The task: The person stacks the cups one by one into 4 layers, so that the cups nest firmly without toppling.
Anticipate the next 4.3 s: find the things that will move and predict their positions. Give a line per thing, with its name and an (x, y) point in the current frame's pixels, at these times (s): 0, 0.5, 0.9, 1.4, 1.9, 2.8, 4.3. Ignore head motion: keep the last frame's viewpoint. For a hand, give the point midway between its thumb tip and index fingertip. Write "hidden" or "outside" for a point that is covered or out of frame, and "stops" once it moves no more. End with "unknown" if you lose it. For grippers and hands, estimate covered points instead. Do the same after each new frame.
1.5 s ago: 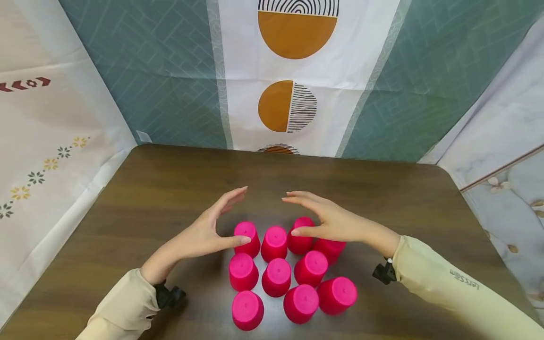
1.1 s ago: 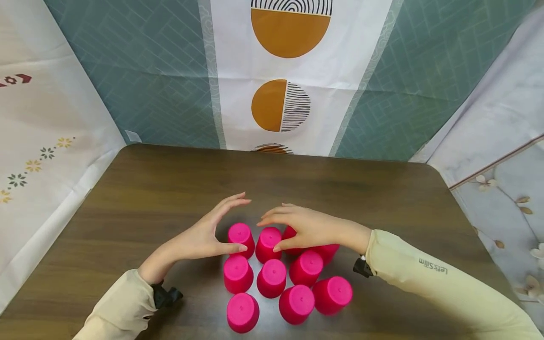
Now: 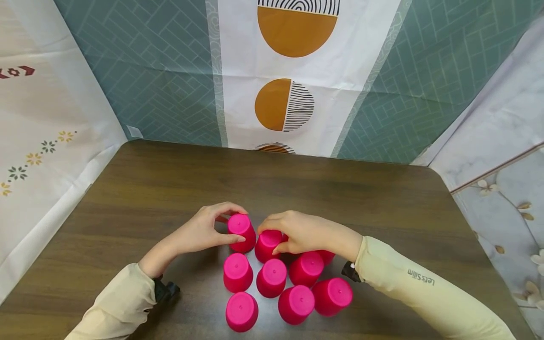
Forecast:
pink plastic cup: (241, 232) (240, 204) (245, 199) (242, 197) stops
pink plastic cup: (269, 245) (268, 245) (270, 245) (269, 245) (268, 245) (266, 220) (261, 197)
left hand: (240, 229) (241, 198) (246, 190) (244, 188) (242, 189) (244, 260) (242, 269)
right hand: (263, 246) (263, 245) (264, 245) (264, 245) (262, 245) (264, 216) (262, 194)

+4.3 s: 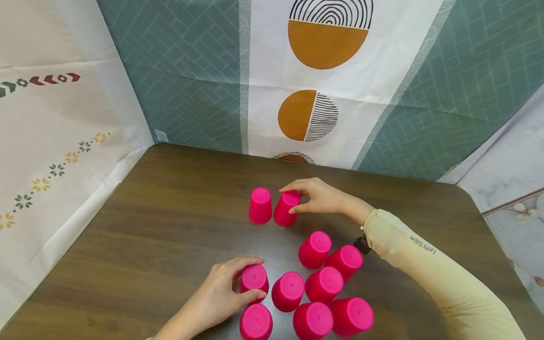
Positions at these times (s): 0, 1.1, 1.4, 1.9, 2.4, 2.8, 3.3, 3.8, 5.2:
pink plastic cup: (286, 208) (304, 222) stops
pink plastic cup: (253, 282) (256, 281) (259, 276) (261, 238) (287, 211) (304, 198) (318, 201) (319, 205) (313, 212)
left hand: (261, 278) (261, 280) (265, 273) (263, 235) (288, 208) (306, 189) (322, 192) (325, 198) (317, 209)
right hand: (283, 203) (294, 199) (305, 210) (316, 238) (314, 249) stops

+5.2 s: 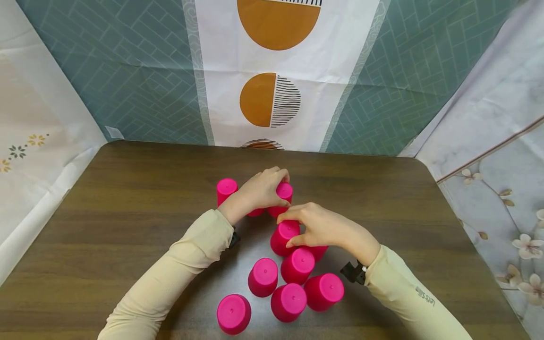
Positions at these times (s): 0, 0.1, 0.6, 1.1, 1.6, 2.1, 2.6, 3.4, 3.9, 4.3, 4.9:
pink plastic cup: (285, 237) (285, 237) (285, 238) (286, 239) (283, 241) (301, 210) (317, 194) (306, 200) stops
left hand: (285, 195) (285, 195) (286, 190) (282, 193) (275, 201) (275, 251) (273, 276) stops
right hand: (280, 236) (280, 236) (281, 236) (281, 236) (280, 236) (305, 204) (316, 187) (304, 192) (301, 195) (301, 192) (317, 209)

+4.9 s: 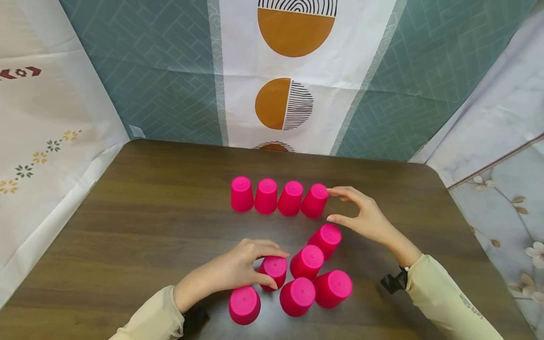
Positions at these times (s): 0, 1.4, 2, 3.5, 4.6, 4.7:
pink plastic cup: (273, 272) (254, 173) stops
pink plastic cup: (325, 241) (325, 241) (325, 241) (328, 211) (296, 166) (293, 167)
left hand: (282, 272) (255, 165) (258, 162) (231, 232) (249, 302) (251, 303)
right hand: (327, 208) (320, 239) (320, 239) (325, 208) (293, 155) (290, 156)

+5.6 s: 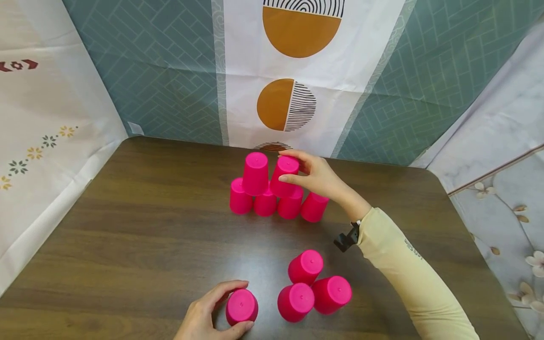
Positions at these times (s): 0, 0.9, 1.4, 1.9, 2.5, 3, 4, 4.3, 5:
pink plastic cup: (284, 177) (305, 189) stops
pink plastic cup: (241, 308) (243, 310) (244, 297) (251, 271) (265, 247) (299, 222) (324, 179) (326, 175) (320, 179)
left hand: (248, 306) (247, 307) (247, 291) (254, 267) (269, 243) (303, 222) (330, 172) (333, 171) (326, 173)
right hand: (278, 165) (285, 168) (314, 189) (329, 229) (341, 279) (335, 292) stops

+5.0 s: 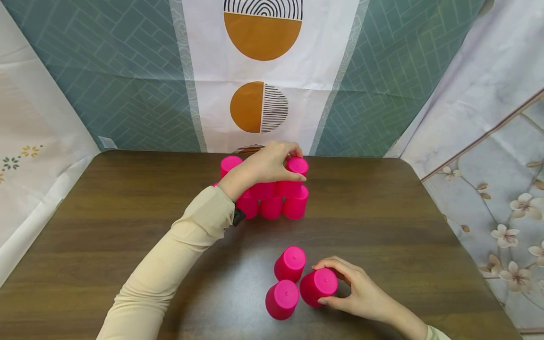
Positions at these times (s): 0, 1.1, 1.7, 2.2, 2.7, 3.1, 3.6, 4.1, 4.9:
pink plastic cup: (319, 287) hidden (319, 286) (319, 285) (333, 270) (341, 240) (334, 195) (321, 166) (291, 143)
left hand: (299, 170) (295, 171) (294, 172) (294, 165) (273, 200) (287, 264) (296, 300) (289, 302) (286, 306)

